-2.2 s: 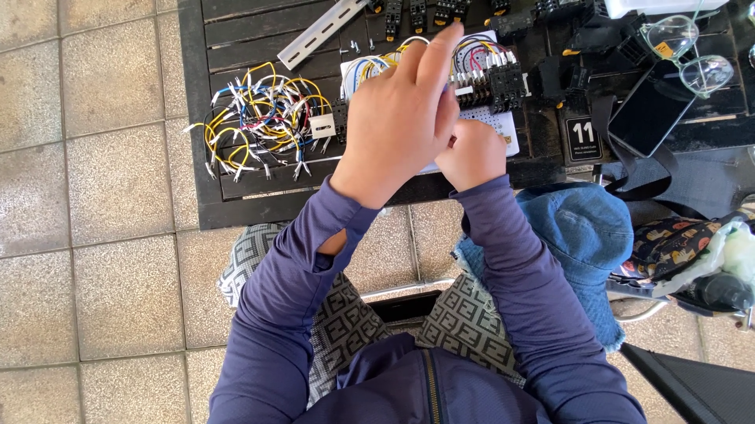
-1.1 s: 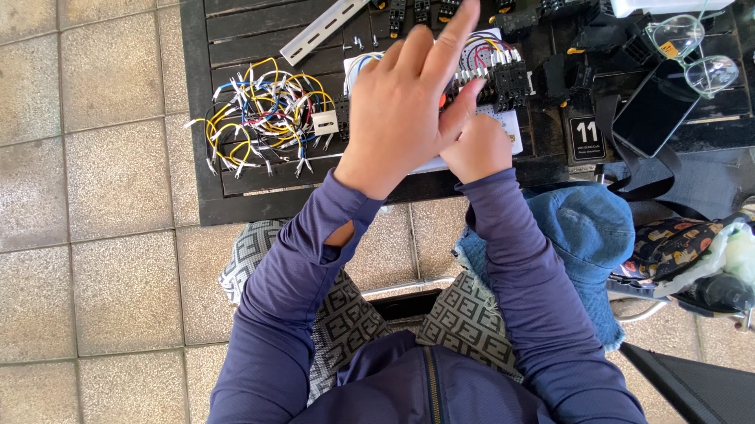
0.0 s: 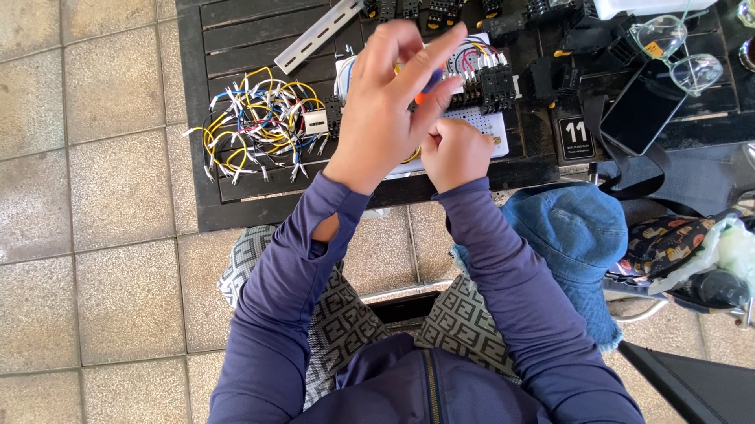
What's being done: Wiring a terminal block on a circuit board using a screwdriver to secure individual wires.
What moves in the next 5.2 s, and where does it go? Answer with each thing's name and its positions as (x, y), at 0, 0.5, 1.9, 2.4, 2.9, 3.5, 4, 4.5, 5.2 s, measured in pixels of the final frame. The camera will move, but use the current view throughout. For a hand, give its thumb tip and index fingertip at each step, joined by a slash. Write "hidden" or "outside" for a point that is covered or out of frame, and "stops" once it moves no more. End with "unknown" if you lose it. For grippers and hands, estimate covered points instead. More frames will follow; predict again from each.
orange and blue screwdriver: (428, 85) (432, 64) hidden hidden hidden (296, 89) (321, 91) (310, 85) (307, 84)
black wire with white ferrules: hidden hidden (258, 121) (233, 103) (310, 112) (402, 122) (372, 130) stops
left hand: (454, 75)/(457, 31) (425, 73)/(449, 11) (266, 127)/(259, 123) (252, 93)/(252, 88) (311, 103)/(332, 101) (301, 92)/(286, 33) (332, 92)/(315, 50) (330, 91)/(324, 53) (330, 93)/(326, 58)
right hand: (433, 139)/(438, 147) (433, 140)/(437, 148) (407, 157)/(427, 143) (405, 156)/(426, 143) (390, 124)/(395, 118) (402, 126)/(398, 115) (377, 132)/(388, 149) stops

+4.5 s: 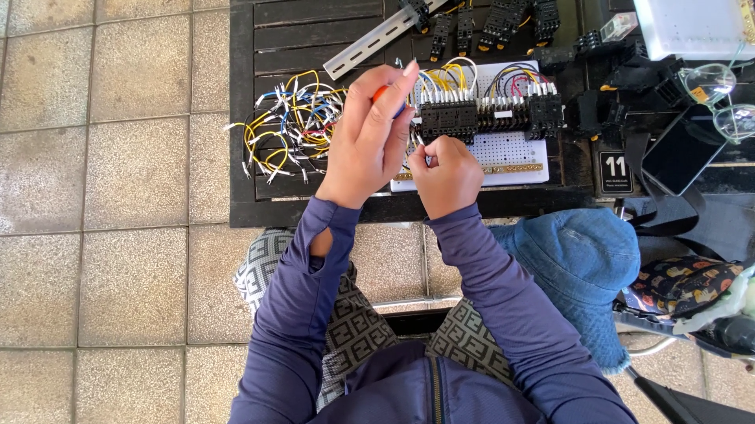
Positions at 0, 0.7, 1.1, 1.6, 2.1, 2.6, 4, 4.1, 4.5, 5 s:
orange and blue screwdriver: (388, 100) (385, 98) (385, 97) (404, 106) (412, 95) (438, 86) (434, 77) (434, 76) (435, 75) (429, 80)
black wire with white ferrules: (418, 144) (419, 143) (418, 141) (419, 140) hidden hidden hidden hidden (432, 165) (447, 171)
left hand: (403, 107)/(411, 71) (403, 109)/(413, 77) (404, 109)/(414, 76) (412, 107)/(418, 72) (426, 99)/(428, 71) (467, 72)/(464, 49) (437, 79)/(452, 52) (431, 77)/(450, 43) (431, 78)/(450, 45) (426, 87)/(445, 43)
right hand: (426, 149)/(433, 164) (426, 148)/(432, 161) (425, 149)/(427, 160) (425, 142)/(430, 157) (424, 145)/(430, 158) (429, 152)/(435, 161) (426, 149)/(433, 158) (425, 147)/(432, 159) (442, 159)/(434, 143) (482, 162)/(479, 158)

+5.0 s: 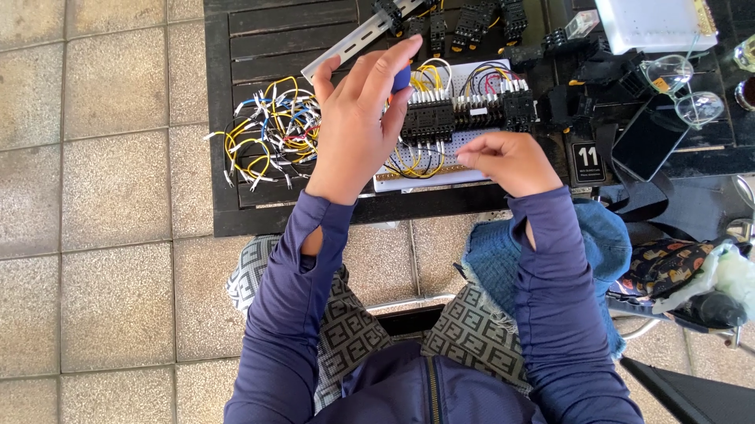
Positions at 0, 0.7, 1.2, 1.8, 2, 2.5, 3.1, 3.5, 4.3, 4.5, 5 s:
orange and blue screwdriver: (401, 80) (444, 115) (445, 135) (465, 159) (460, 148) (446, 119) (449, 116) (454, 118) (462, 112) (464, 111) (469, 107)
black wire with white ferrules: (427, 168) (461, 131) (458, 127) (454, 139) (453, 142) (450, 151) (444, 156) hidden hidden hidden hidden
left hand: (400, 86)/(414, 44) (446, 121)/(465, 88) (440, 133)/(474, 108) (461, 152)/(494, 139) (451, 144)/(481, 125) (442, 119)/(468, 89) (443, 116)/(471, 85) (446, 117)/(477, 85) (512, 105)/(479, 90) (491, 108)/(514, 43) (484, 95)/(468, 82)
right hand: (460, 158)/(457, 155) (461, 130)/(466, 110) (460, 126)/(466, 110) (466, 131)/(460, 128) (460, 132)/(457, 123) (455, 147)/(456, 148) (456, 154)/(455, 157) (455, 156)/(454, 161) (453, 158)/(463, 165) (460, 155)/(467, 158) (454, 156)/(461, 165)

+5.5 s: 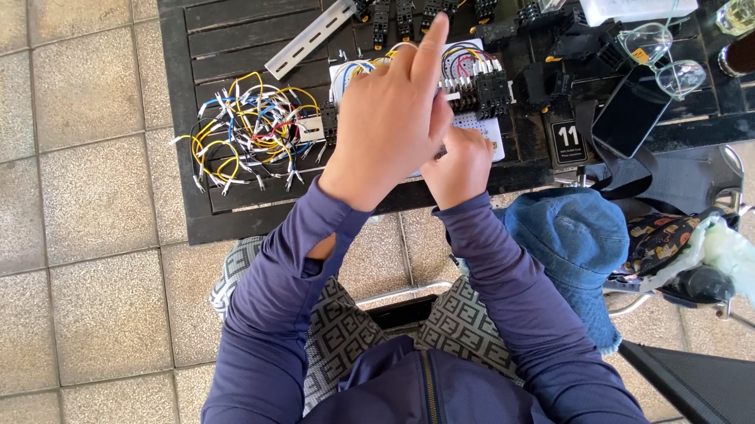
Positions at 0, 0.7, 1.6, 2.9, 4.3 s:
orange and blue screwdriver: (434, 94) (435, 92) hidden (453, 75) (448, 79)
left hand: (438, 91)/(440, 19) (459, 80)/(433, 46) (471, 88)/(450, 14) (452, 76)/(475, 36) (443, 82)/(473, 42)
right hand: (435, 147)/(446, 159) (428, 145)/(438, 153) (436, 139)/(446, 124) (427, 144)/(435, 151) (428, 144)/(428, 144)

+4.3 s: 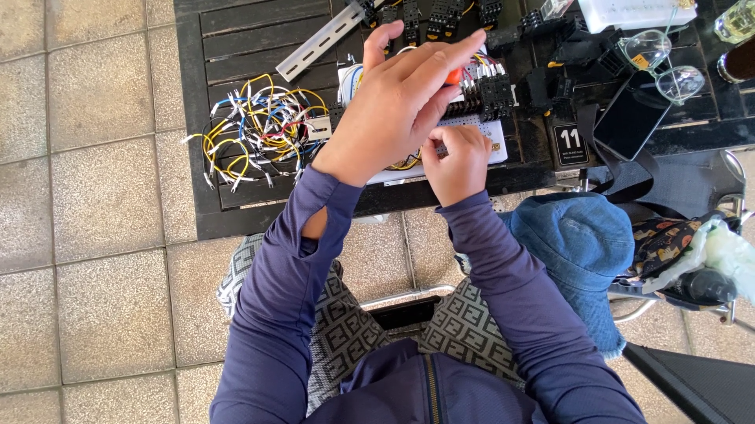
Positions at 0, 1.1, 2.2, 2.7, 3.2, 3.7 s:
orange and blue screwdriver: (453, 77) (193, 96) (260, 120) (350, 167) (350, 171) (239, 135)
red wire with white ferrules: (278, 135) (278, 135) (295, 105) (371, 129) (365, 141) (441, 95)
left hand: (448, 80)/(477, 41) (165, 95)/(119, 82) (300, 111)/(284, 90) (373, 144)/(362, 115) (366, 145)/(350, 118) (218, 93)/(183, 61)
right hand: (432, 143)/(432, 143) (396, 165)/(385, 151) (411, 127)/(407, 119) (378, 163)/(379, 154) (390, 148)/(383, 151) (463, 105)/(455, 105)

